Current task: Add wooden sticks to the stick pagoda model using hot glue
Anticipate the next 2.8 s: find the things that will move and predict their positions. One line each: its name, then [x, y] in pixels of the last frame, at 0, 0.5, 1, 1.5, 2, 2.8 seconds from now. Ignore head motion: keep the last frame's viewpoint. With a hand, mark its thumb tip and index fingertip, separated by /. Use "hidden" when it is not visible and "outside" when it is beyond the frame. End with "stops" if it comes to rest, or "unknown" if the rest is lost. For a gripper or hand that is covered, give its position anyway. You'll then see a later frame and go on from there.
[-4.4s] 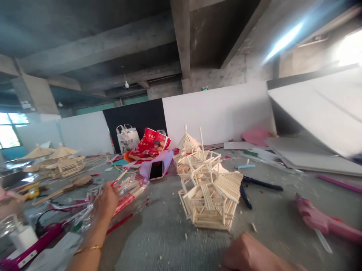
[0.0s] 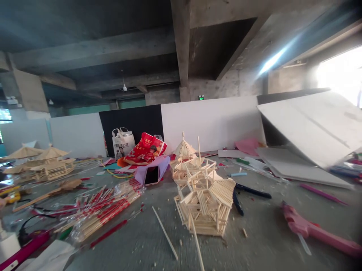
thin wooden stick: [197, 245] [200, 238] [202, 232] [204, 226] [204, 227] [205, 231]
right hand: [282, 234]/[280, 247] [292, 215]/[310, 233] [291, 212]/[310, 233] [297, 211]/[310, 236] [278, 208]/[276, 224] [289, 207]/[295, 229]

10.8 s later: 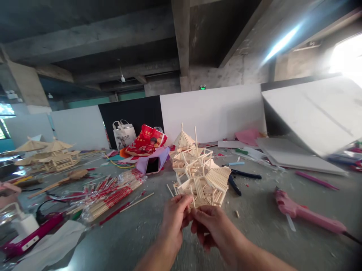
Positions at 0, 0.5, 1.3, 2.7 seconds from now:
right hand: [191, 207]/[190, 222] [196, 208]/[198, 218] [201, 209]/[199, 214] [198, 201]/[198, 206]

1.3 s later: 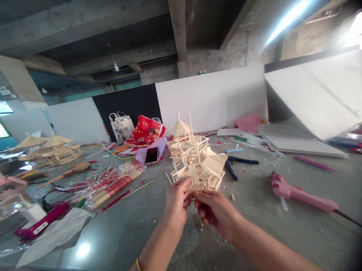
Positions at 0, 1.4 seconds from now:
right hand: [195, 194]/[194, 198] [193, 187]/[193, 192]

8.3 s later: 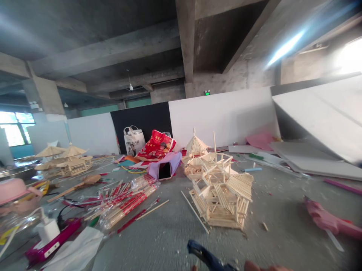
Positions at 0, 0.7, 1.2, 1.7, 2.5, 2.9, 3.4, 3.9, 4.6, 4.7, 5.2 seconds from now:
dark blue cutting pliers: hidden hidden [279, 203] [255, 175] [259, 188] stops
thin wooden stick: hidden hidden hidden [215, 211] [213, 188] [215, 193] [216, 195] stops

